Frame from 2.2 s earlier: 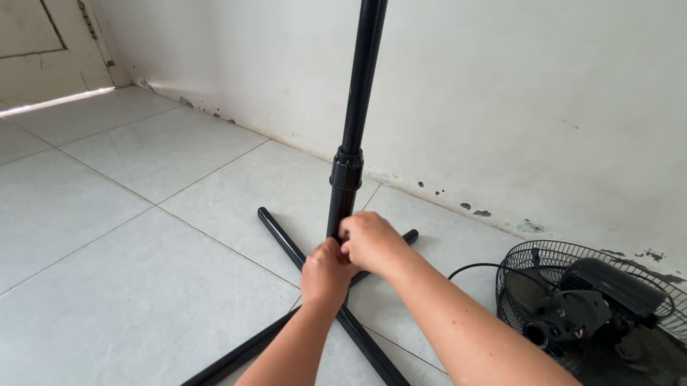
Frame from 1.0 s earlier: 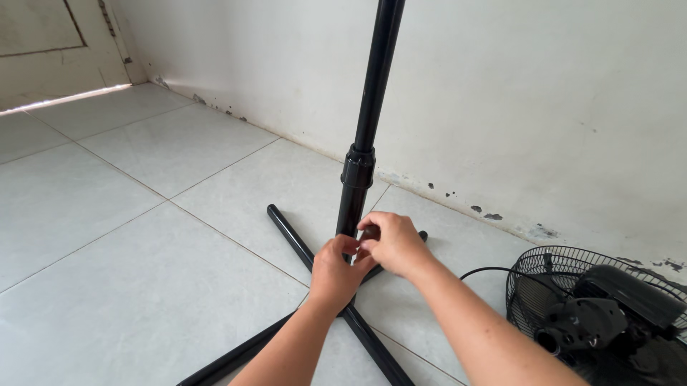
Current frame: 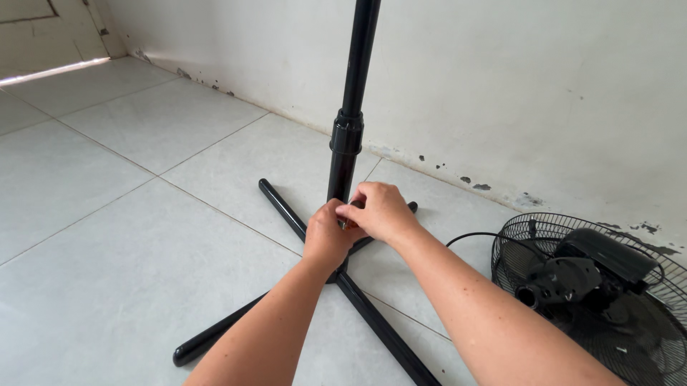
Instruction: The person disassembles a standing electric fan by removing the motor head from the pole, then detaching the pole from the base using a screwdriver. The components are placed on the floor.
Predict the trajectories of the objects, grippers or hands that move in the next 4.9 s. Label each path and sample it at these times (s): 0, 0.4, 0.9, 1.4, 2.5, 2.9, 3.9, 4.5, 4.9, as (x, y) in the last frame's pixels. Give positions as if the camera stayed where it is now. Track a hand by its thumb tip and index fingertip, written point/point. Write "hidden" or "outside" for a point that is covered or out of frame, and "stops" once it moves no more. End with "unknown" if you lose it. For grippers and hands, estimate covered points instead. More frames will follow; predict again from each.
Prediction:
left hand: (368, 231)/(350, 216) (364, 230)/(355, 222) (361, 228)/(356, 213) (358, 228)/(356, 216) (372, 238)/(351, 228) (366, 240)/(351, 226) (358, 235)/(353, 226) stops

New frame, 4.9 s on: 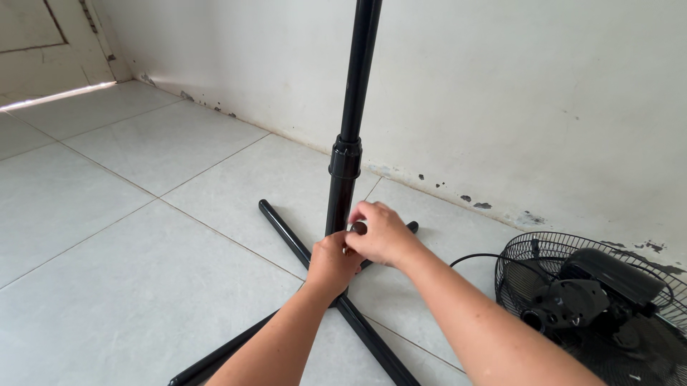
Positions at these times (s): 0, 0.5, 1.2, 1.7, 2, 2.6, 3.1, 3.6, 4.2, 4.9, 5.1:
right hand: (347, 235)/(358, 224) (349, 235)/(367, 226) (359, 237)/(354, 226) (360, 236)/(355, 224) (357, 236)/(356, 224) (354, 235)/(357, 219) (351, 242)/(356, 233) (352, 242)/(358, 233) (347, 240)/(361, 235) (343, 246)/(346, 237) (350, 244)/(351, 234)

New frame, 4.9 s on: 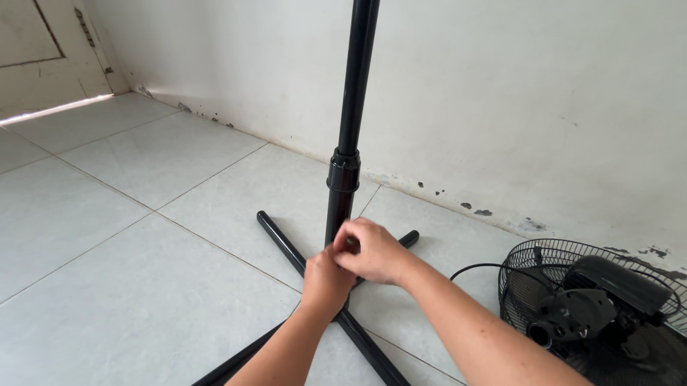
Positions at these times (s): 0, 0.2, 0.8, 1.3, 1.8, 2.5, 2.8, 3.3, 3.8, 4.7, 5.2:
black fan stand with cross base: (340, 200) (340, 200) (340, 200) (340, 200) (340, 200) (342, 203) (326, 202) (326, 203) (319, 205) (320, 211) (320, 211)
amber-handled screwdriver: (350, 251) (349, 253) (351, 256) (353, 251) (359, 264) (365, 266) (362, 263) (351, 266) (342, 270) (333, 278) (335, 280)
left hand: (356, 266)/(347, 257) (360, 265)/(351, 253) (359, 268)/(352, 256) (361, 264)/(355, 253) (344, 242)/(321, 217) (346, 240)/(329, 217) (334, 236)/(314, 219) (339, 238)/(324, 223) (336, 238)/(312, 223) (323, 272)/(308, 252) (344, 285)/(338, 278)
right hand: (341, 257)/(344, 248) (348, 254)/(349, 244) (358, 256)/(350, 252) (355, 249)/(350, 241) (359, 240)/(367, 234) (366, 239)/(372, 235) (366, 237)/(372, 232) (355, 240)/(362, 235) (343, 245)/(350, 239) (332, 266)/(335, 249) (329, 262)/(353, 264)

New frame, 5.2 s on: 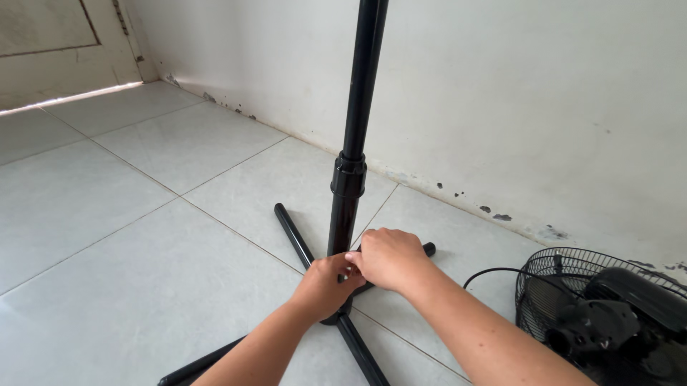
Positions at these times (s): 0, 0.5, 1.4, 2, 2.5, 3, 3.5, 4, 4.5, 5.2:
amber-handled screwdriver: (353, 274) (349, 271) (347, 262) (360, 255) (358, 258) (342, 257) (353, 262) (358, 258) (356, 262) (352, 266)
left hand: (362, 281)/(356, 273) (359, 277)/(350, 269) (361, 268)/(353, 260) (365, 270)/(357, 250) (366, 265)/(353, 262) (361, 266)/(340, 262) (365, 277)/(356, 261) (366, 272)/(359, 262) (365, 272)/(361, 261) (369, 276)/(352, 259)
right hand: (348, 257)/(372, 260) (346, 264)/(360, 246) (357, 263)/(352, 246) (374, 259)/(362, 252) (360, 251)/(368, 237) (341, 245)/(357, 241) (359, 251)/(352, 248) (361, 258)/(354, 255) (356, 257)/(354, 247) (342, 255)/(354, 251)

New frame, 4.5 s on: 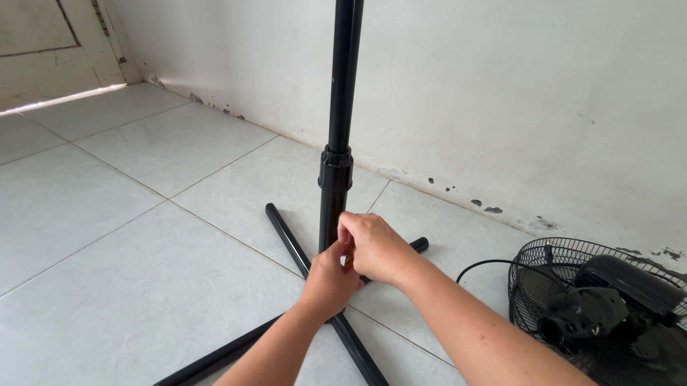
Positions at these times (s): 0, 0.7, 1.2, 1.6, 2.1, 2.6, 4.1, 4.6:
left hand: (359, 267)/(355, 256) (364, 270)/(347, 255) (365, 273)/(348, 256) (361, 268)/(351, 257) (365, 272)/(355, 264) (367, 271)/(357, 257) (322, 286)/(323, 284) (349, 281)/(351, 269)
right hand: (350, 251)/(348, 242) (336, 250)/(348, 246) (350, 257)/(356, 238) (352, 254)/(351, 253) (363, 265)/(353, 262) (362, 257)/(354, 252) (370, 214)/(374, 203) (359, 231)/(362, 221)

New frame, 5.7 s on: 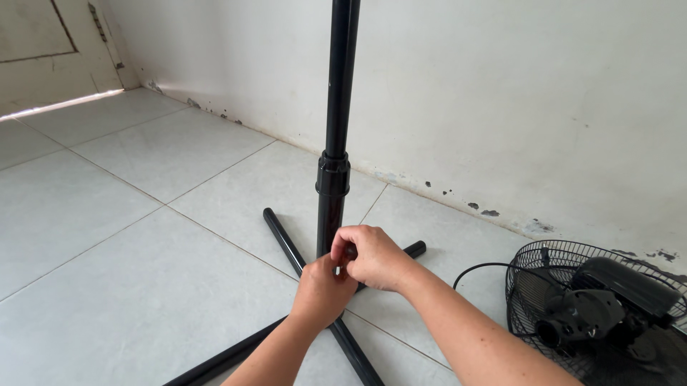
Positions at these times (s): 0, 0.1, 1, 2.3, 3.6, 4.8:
amber-handled screwdriver: (348, 261) (349, 257) (345, 260) (345, 253) (346, 258) (342, 288)
left hand: (356, 272)/(347, 263) (358, 274)/(345, 264) (359, 272)/(347, 261) (357, 269)/(347, 260) (361, 275)/(348, 267) (327, 270)/(317, 250)

